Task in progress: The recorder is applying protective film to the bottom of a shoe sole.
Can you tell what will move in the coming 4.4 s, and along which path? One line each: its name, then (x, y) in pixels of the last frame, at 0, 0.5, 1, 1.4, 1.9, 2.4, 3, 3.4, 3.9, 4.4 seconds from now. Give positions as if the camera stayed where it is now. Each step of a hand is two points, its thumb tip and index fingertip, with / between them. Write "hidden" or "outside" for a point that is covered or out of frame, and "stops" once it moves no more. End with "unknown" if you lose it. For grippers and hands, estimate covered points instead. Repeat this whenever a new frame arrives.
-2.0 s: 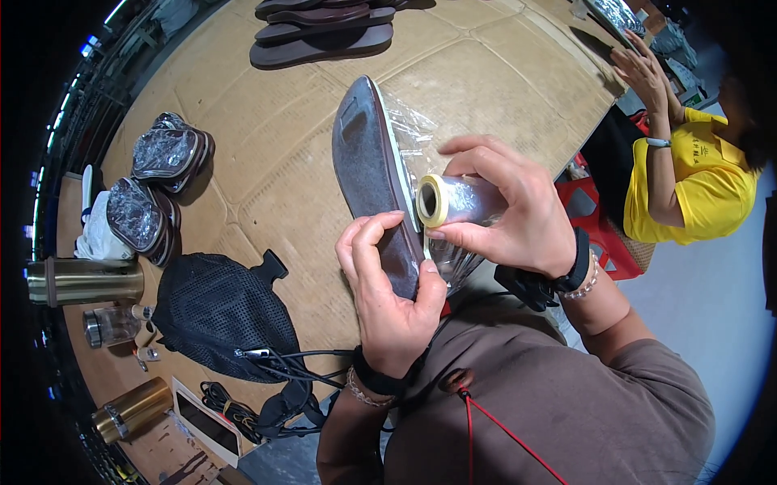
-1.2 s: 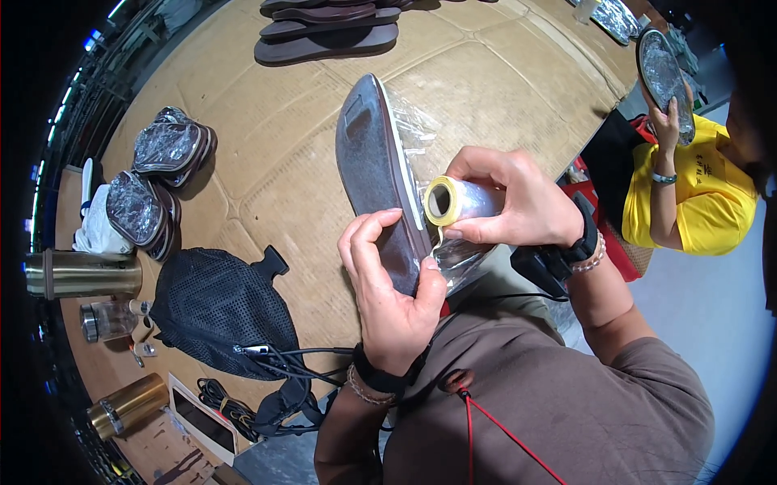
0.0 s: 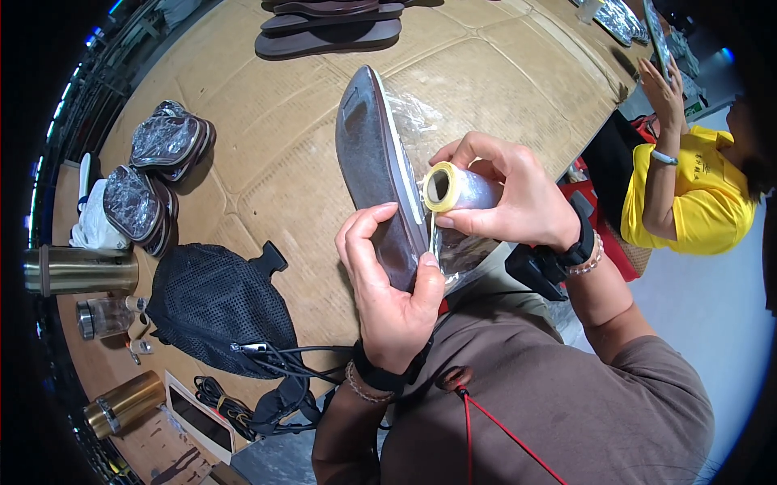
dark grey shoe sole with white edge: (380, 176) (379, 177) (378, 176) (379, 179) (382, 177) (381, 175) (382, 174) (381, 175) (397, 182) (397, 184)
roll of clear plastic film: (461, 190) (459, 190) (456, 189) (452, 189) (455, 192) (457, 182) (453, 177) (450, 176) (461, 199) (468, 196)
left hand: (427, 263)/(386, 211) (427, 261)/(387, 209) (428, 259)/(386, 207) (410, 255)/(377, 200) (406, 253)/(373, 199) (424, 260)/(387, 207) (410, 255)/(381, 200) (419, 262)/(385, 209) (431, 281)/(429, 247) (429, 280)/(430, 241)
right hand: (444, 222)/(457, 179) (440, 214)/(460, 169) (438, 211)/(460, 170) (434, 214)/(458, 168) (440, 221)/(446, 175) (435, 213)/(453, 159) (429, 205)/(451, 156) (429, 204)/(452, 156) (449, 228)/(454, 176) (451, 219)/(463, 177)

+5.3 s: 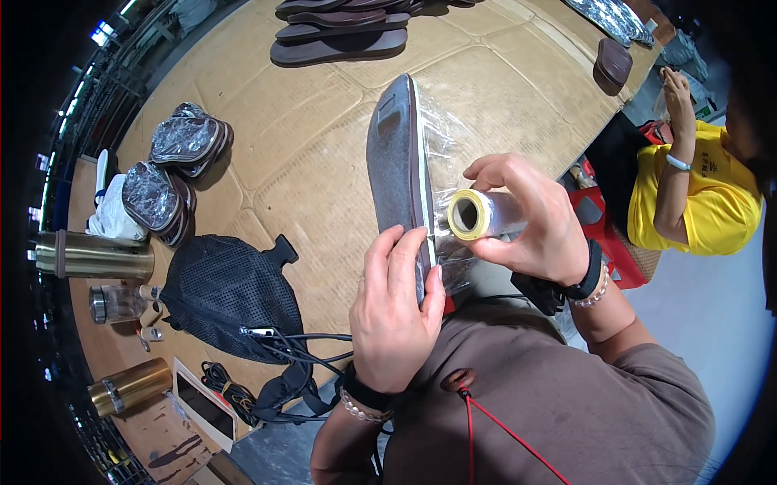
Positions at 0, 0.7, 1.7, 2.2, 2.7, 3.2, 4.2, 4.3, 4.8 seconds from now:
roll of clear plastic film: (486, 213) (471, 219) (458, 191) stops
left hand: (430, 271)/(418, 229) (424, 276)/(429, 231) (431, 275)/(420, 243) (432, 277)/(431, 238) (431, 276)/(430, 234) (436, 274)/(432, 226) (435, 273)/(431, 219) stops
right hand: (477, 232)/(483, 188) (456, 242)/(457, 192) (445, 210)/(459, 172) (442, 206)/(459, 173) (445, 205)/(460, 172) (447, 205)/(461, 170) (446, 199)/(461, 163) (446, 201)/(461, 160) (442, 215)/(454, 156)

